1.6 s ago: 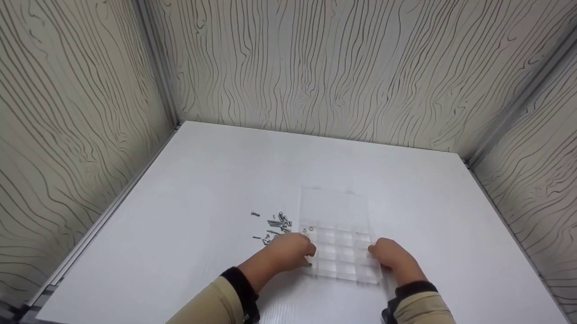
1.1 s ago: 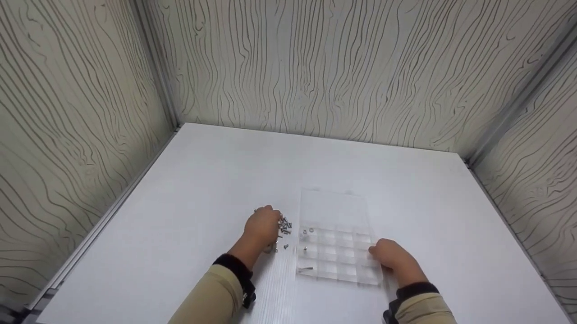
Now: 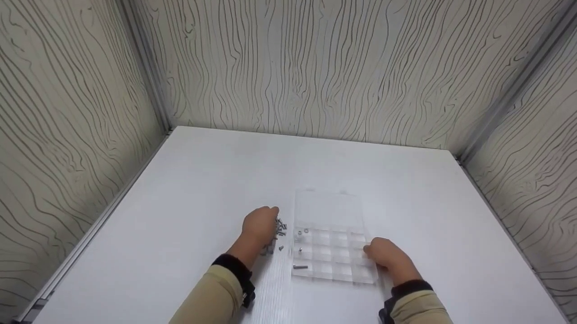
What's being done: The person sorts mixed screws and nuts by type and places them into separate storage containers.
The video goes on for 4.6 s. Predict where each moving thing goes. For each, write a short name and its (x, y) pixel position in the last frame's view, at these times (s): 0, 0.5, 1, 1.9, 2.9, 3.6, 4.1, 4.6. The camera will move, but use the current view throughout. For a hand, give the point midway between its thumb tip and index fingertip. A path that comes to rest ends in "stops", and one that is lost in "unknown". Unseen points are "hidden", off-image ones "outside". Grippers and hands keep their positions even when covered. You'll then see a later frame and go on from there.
dark medium screw: (248, 222) (248, 222) (248, 222) (248, 222) hidden (297, 238) (303, 247) (303, 245)
left hand: (281, 228) (286, 235) (308, 265) (289, 235) (260, 228) (302, 246) (305, 250) (278, 237)

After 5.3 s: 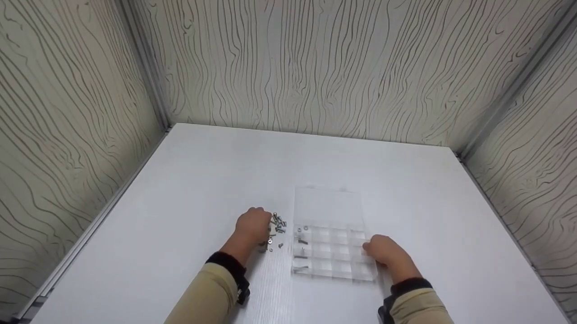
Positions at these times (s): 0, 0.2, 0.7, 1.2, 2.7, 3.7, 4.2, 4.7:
long metal screw: hidden hidden (306, 243) (305, 259) (302, 265) stops
long metal screw: hidden hidden hidden hidden hidden hidden (275, 246) (289, 240)
left hand: (272, 238) (275, 234) (308, 251) (308, 266) (276, 246) (277, 250) (277, 253) (293, 251)

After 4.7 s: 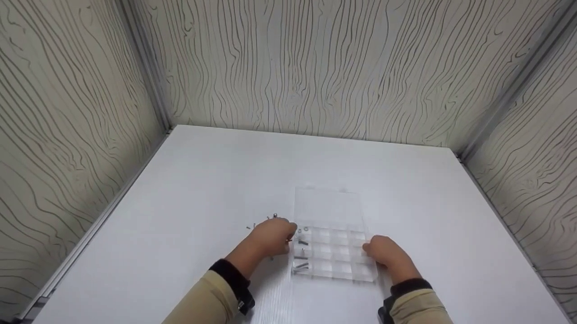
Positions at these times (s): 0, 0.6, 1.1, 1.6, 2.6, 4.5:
long metal screw: (289, 241) (306, 261) (300, 260) stops
left hand: (293, 252) (310, 268) (294, 256) (281, 261) (301, 232) (285, 250)

